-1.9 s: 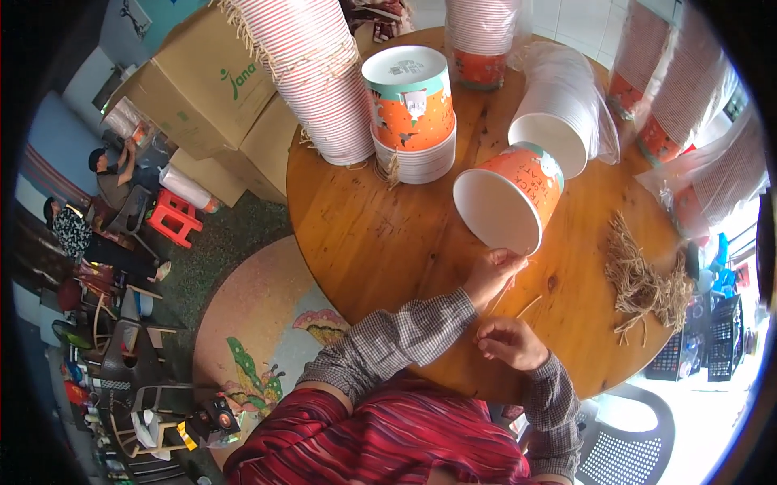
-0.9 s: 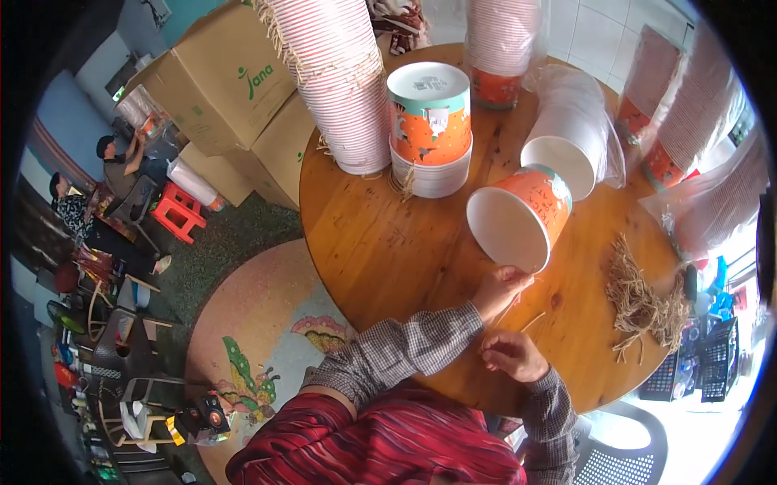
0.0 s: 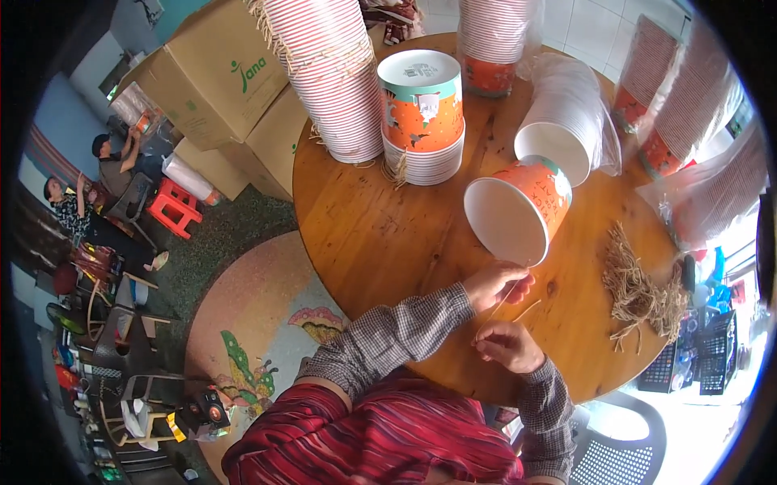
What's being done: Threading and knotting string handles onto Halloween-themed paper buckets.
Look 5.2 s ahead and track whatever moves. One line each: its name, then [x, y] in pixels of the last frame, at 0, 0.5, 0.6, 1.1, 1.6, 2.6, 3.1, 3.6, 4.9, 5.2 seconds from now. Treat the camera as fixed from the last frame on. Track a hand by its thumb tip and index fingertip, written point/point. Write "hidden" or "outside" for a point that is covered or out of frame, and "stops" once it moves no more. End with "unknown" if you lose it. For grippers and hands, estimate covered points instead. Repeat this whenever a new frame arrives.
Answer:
orange Halloween paper bucket: [518, 211] [511, 198] [509, 198] [511, 196] [512, 194] [515, 195] [513, 195] [418, 217] [529, 268] [541, 267]
tan twine string: [499, 306] [495, 301] [495, 301] [494, 302] [489, 301] [489, 298] [487, 299] [488, 287] [577, 324] [572, 320]
left hand: [527, 266]/[531, 278] [515, 256]/[523, 262] [514, 255]/[523, 262] [514, 254]/[521, 262] [514, 251]/[521, 261] [516, 249]/[524, 258] [510, 251]/[517, 262] [492, 207]/[490, 211] [497, 317]/[509, 283] [496, 303]/[509, 296]
right hand: [480, 345]/[478, 343] [485, 344]/[480, 342] [485, 344]/[481, 343] [484, 346]/[480, 345] [475, 348]/[472, 346] [473, 347]/[471, 345] [474, 349]/[469, 347] [481, 361]/[473, 360] [600, 376]/[592, 331] [632, 377]/[635, 316]

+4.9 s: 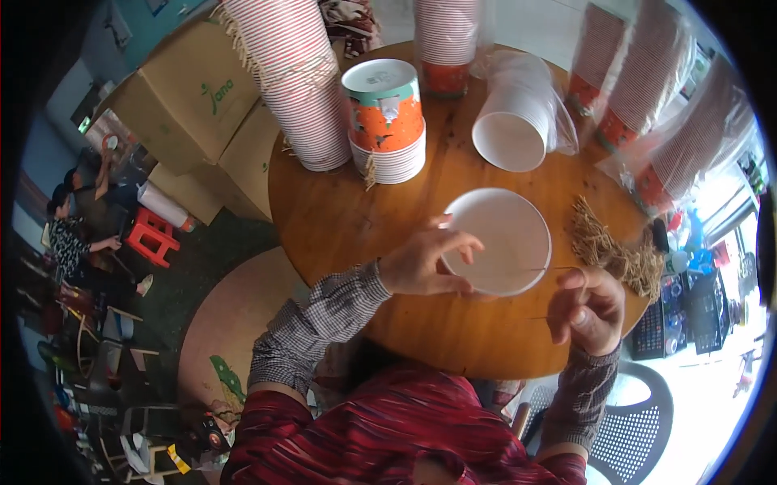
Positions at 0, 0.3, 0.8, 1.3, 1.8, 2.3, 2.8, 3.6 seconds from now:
orange Halloween paper bucket: [497, 241] [508, 240] [461, 254] [467, 241] [467, 241] [467, 241] [467, 241] [450, 245]
tan twine string: [544, 269] [540, 269] [534, 201] [500, 237] [488, 253] [490, 254] [492, 260] [516, 220]
left hand: [472, 286]/[478, 254] [470, 277]/[481, 268] [445, 199]/[457, 198] [507, 304]/[503, 284] [497, 334]/[495, 329] [487, 327]/[493, 322] [488, 319]/[490, 316] [423, 187]/[427, 191]
right hand: [577, 313]/[560, 275] [610, 310]/[598, 255] [596, 209]/[586, 187] [567, 254]/[547, 226] [550, 321]/[549, 302] [505, 325]/[502, 315] [502, 322]/[499, 318] [572, 254]/[568, 251]

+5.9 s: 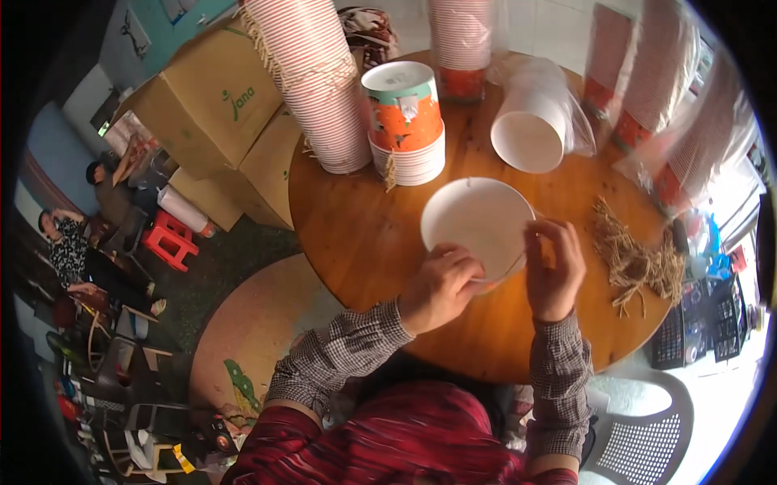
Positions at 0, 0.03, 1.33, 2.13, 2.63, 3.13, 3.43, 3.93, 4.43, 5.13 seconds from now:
orange Halloween paper bucket: [477, 228] [477, 229] [499, 179] [510, 175] [506, 165] [505, 174] [508, 176] [510, 170] [507, 177] [516, 183]
tan twine string: [518, 259] [508, 261] [515, 185] [518, 173] [510, 166] [512, 162] [509, 167] [523, 150] [525, 155] [533, 178]
left hand: [478, 282]/[476, 277] [481, 283]/[478, 278] [515, 195]/[515, 188] [517, 185]/[511, 183] [502, 174]/[504, 177] [502, 176]/[501, 175] [495, 177]/[494, 169] [497, 177]/[499, 163] [487, 172]/[489, 162] [501, 189]/[503, 178]
right hand: [534, 240]/[536, 232] [522, 231]/[524, 222] [524, 184]/[524, 182] [524, 162]/[528, 158] [526, 183]/[521, 172] [525, 168]/[523, 165] [536, 164]/[538, 158] [511, 182]/[511, 178] [507, 181]/[498, 178] [511, 207]/[517, 199]

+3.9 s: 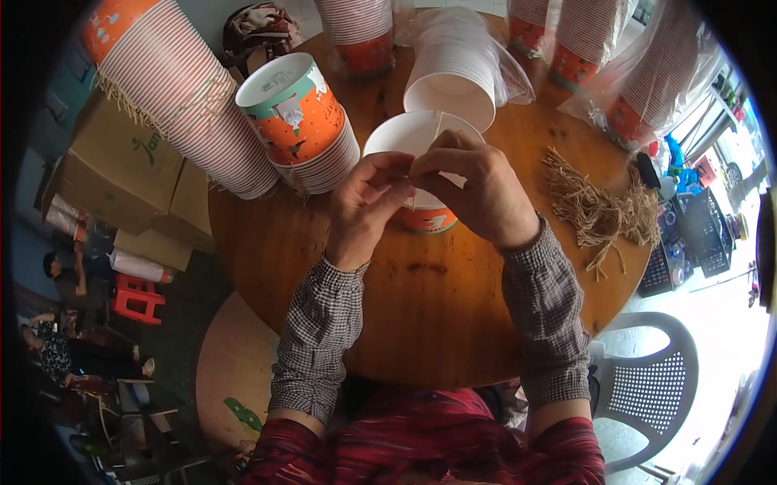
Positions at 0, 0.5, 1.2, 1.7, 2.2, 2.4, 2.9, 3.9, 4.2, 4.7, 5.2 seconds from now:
orange Halloween paper bucket: [424, 164] [422, 173] [436, 176] [428, 180] [429, 180] [425, 180] [427, 181] [429, 179] [427, 181] [434, 186] [432, 191]
tan twine string: [435, 133] [439, 138] [456, 165] [453, 166] [453, 169] [452, 170] [442, 173] [448, 169] [447, 170] [459, 177] [461, 179]
left hand: [408, 177]/[409, 157] [393, 176]/[395, 160] [418, 190]/[418, 174] [424, 193]/[421, 181] [425, 201]/[427, 191] [416, 199]/[418, 192] [412, 195]/[418, 196] [416, 204]/[419, 195] [416, 206]/[416, 202] [419, 213]/[416, 206] [424, 220]/[422, 212]
right hand: [427, 181]/[425, 176] [422, 180]/[411, 178] [436, 207]/[442, 197] [442, 205]/[447, 201] [444, 203]/[446, 195] [443, 203]/[442, 194] [430, 215]/[436, 202] [441, 207]/[445, 202] [439, 213]/[442, 203] [451, 218]/[453, 209] [450, 219]/[455, 210]

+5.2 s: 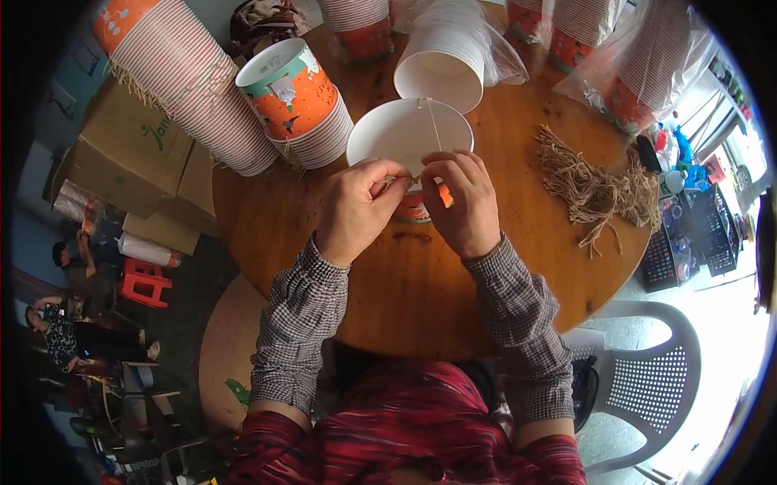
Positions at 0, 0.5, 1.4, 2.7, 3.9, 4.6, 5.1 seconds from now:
orange Halloween paper bucket: [410, 153] [408, 155] [412, 158] [420, 152] [435, 149] [410, 140] [413, 138]
tan twine string: [438, 142] [439, 144] [434, 153] [439, 139] [431, 190] [446, 174] [424, 175]
left hand: [402, 181]/[401, 174] [406, 187]/[408, 181] [388, 182]/[382, 179] [415, 178]/[412, 173] [421, 193]/[422, 186] [421, 179]/[421, 170] [418, 178]/[419, 174]
right hand: [430, 181]/[432, 171] [434, 179]/[438, 172] [429, 181]/[438, 184] [433, 178]/[434, 165] [447, 192]/[445, 186] [463, 165]/[462, 160] [439, 185]/[435, 176]

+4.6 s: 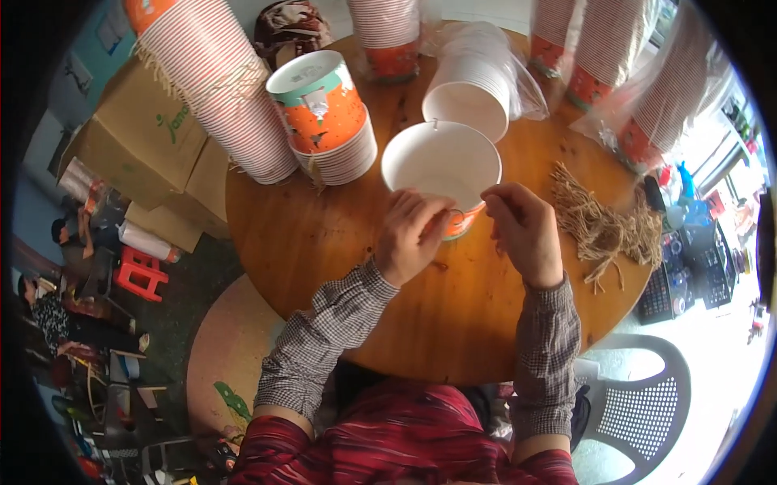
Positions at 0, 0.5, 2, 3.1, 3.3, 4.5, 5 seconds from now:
orange Halloween paper bucket: [442, 173] [445, 172] [456, 174] [456, 170] [452, 168] [398, 88] [302, 56]
tan twine string: [474, 210] [454, 209] [468, 218] [472, 213] [468, 211] [369, 74] hidden
left hand: [448, 212]/[450, 204] [444, 211]/[447, 207] [457, 224]/[468, 219] [458, 212]/[467, 209] [455, 210]/[463, 208] [342, 140]/[326, 116] [281, 156]/[294, 148]
right hand: [491, 204]/[488, 198] [465, 219]/[463, 211] [480, 211]/[484, 210] [481, 221]/[481, 217] [481, 218]/[482, 213] [455, 138]/[456, 133] [342, 33]/[346, 22]

